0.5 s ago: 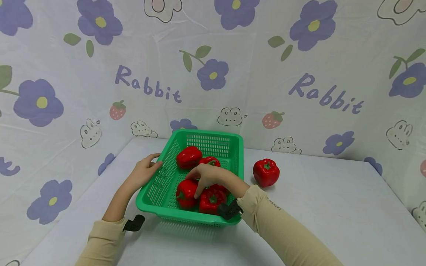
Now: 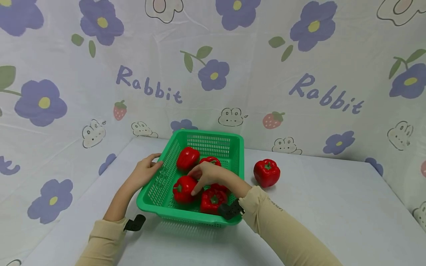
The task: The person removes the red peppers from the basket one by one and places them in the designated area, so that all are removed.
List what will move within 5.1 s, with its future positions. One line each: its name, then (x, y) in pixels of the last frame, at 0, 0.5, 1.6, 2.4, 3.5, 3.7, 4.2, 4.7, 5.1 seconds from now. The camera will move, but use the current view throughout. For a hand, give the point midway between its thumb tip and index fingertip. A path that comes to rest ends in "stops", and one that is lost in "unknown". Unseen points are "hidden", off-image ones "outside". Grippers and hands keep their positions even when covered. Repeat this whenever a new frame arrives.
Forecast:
red bell pepper: (185, 190) (182, 184) (180, 167) (205, 157) (259, 149) (267, 149) (288, 154) (297, 165) (296, 173)
right hand: (195, 179) (193, 175) (195, 160) (219, 153) (266, 150) (275, 150) (293, 154) (301, 163) (300, 171)

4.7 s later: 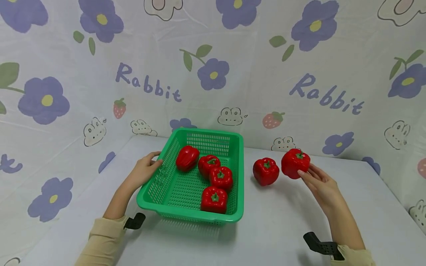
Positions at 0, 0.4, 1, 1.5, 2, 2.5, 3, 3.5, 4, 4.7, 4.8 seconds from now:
red bell pepper: (296, 164) (295, 172) (292, 178) stops
right hand: (300, 162) (299, 170) (297, 175) (296, 175) (297, 173) (299, 164) (287, 154) (263, 157) (241, 165) (219, 176) (217, 178)

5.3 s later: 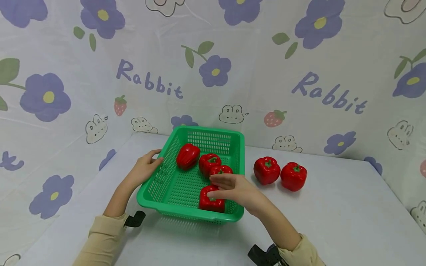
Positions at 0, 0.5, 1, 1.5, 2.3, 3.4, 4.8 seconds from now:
red bell pepper: (212, 199) (206, 200) (212, 199) (210, 201) (209, 193) (282, 156) (328, 178)
right hand: (214, 179) (208, 179) (212, 179) (210, 186) (215, 179) (287, 146) (329, 166)

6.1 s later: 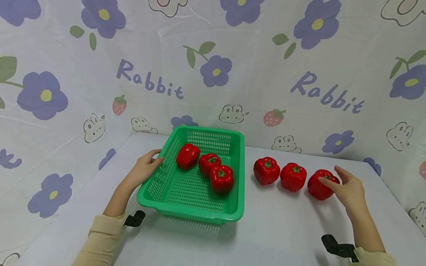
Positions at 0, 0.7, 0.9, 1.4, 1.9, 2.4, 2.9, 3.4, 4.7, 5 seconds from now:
red bell pepper: (222, 180) (222, 180) (222, 180) (222, 180) (222, 180) (222, 180) (222, 180) (219, 178) (206, 180) (210, 175)
right hand: (323, 168) (309, 156) (300, 153) (272, 150) (246, 153) (228, 157) (221, 161) (221, 165) (216, 169) (220, 165)

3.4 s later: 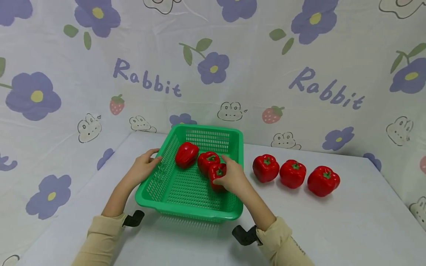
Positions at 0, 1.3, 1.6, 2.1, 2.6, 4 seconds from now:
red bell pepper: (218, 177) (206, 179) (209, 175) (227, 165) (255, 163) (267, 189)
right hand: (220, 164) (215, 167) (219, 163) (239, 156) (265, 153) (272, 176)

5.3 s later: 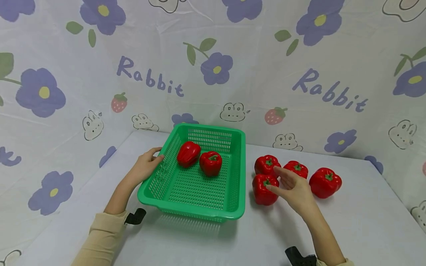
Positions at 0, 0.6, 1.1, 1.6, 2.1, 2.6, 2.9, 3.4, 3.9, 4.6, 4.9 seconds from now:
right hand: (269, 172) (261, 156) (247, 146) (239, 139) (229, 134) (222, 133) (220, 136) (218, 145) (216, 151) (216, 155) (215, 155)

